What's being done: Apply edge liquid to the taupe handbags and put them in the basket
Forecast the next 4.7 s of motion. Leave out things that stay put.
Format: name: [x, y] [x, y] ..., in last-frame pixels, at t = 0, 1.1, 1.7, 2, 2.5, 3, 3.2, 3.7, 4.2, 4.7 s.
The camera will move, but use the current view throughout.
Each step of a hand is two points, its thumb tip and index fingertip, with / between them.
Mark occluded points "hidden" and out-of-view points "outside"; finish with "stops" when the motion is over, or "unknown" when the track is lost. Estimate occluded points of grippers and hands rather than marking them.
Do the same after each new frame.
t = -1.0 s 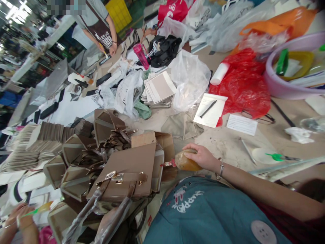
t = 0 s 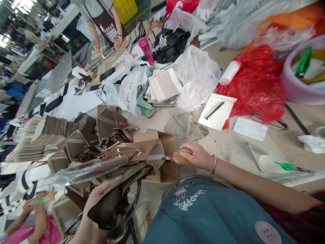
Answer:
amber squeeze bottle of edge liquid: [181, 157] [180, 154] [179, 154] [180, 156] [182, 153] [181, 143] [182, 150] [182, 146] [181, 142] [183, 146]
taupe handbag with wrapped handles: [127, 166] [126, 158] [126, 154] [126, 153] [126, 151] [127, 150] [127, 150] [127, 147] [127, 149] [129, 153]
left hand: [120, 179]/[123, 178] [125, 169]/[130, 168] [126, 163]/[129, 161] [124, 162]/[128, 161] [123, 160]/[126, 159] [123, 159]/[126, 157] [123, 158]/[127, 157] [123, 157]/[127, 154] [121, 160]/[125, 158] [123, 163]/[127, 161]
right hand: [183, 153]/[180, 150] [187, 156]/[181, 155] [188, 155]/[182, 155] [188, 157]/[182, 156] [189, 154]/[183, 152] [185, 145]/[181, 143] [185, 148]/[181, 146] [185, 145]/[182, 143] [184, 141]/[182, 139] [185, 143]/[183, 140]

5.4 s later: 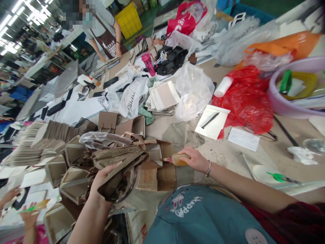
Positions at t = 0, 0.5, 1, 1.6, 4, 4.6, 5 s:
amber squeeze bottle of edge liquid: [180, 159] [176, 149] [176, 150] [174, 146] [173, 142] stops
taupe handbag with wrapped handles: [127, 159] [129, 149] [130, 147] [132, 145] [134, 146] stops
left hand: [122, 165]/[125, 165] [121, 155]/[122, 157] unknown
right hand: [181, 156]/[179, 154] [178, 148]/[176, 145] [179, 149]/[177, 146] [178, 146]/[175, 144] [175, 142]/[173, 139] stops

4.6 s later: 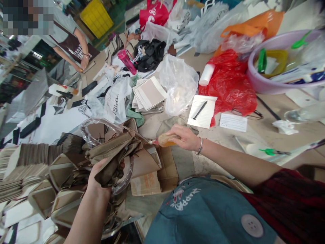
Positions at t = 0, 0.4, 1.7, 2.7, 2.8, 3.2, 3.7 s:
amber squeeze bottle of edge liquid: [167, 140] [169, 141] [170, 143] [170, 144] [170, 143] [171, 146] [173, 150]
taupe handbag with wrapped handles: [127, 152] [128, 152] [128, 153] [127, 152] [127, 151] [127, 155] [126, 162]
left hand: [114, 160]/[117, 159] [115, 161]/[117, 159] [115, 160]/[119, 158] [116, 160]/[119, 159] [116, 160]/[119, 159] [117, 162]/[120, 162] [118, 165]/[121, 166]
right hand: [170, 139]/[166, 136] [170, 140]/[167, 138] [171, 141]/[169, 139] [172, 143]/[169, 140] [172, 142]/[169, 140] [173, 143]/[170, 141] [174, 146]/[171, 143]

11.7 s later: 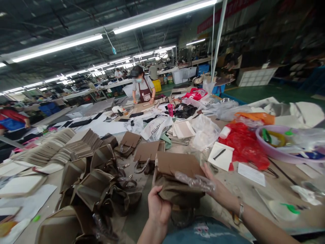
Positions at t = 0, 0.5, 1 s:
taupe handbag with wrapped handles: [180, 178] [172, 175] [172, 170]
left hand: [164, 186]/[165, 180] [178, 186]/[181, 181] [167, 199]/[164, 183]
right hand: [200, 182]/[206, 160] [187, 201]/[184, 172] [185, 178]/[184, 174]

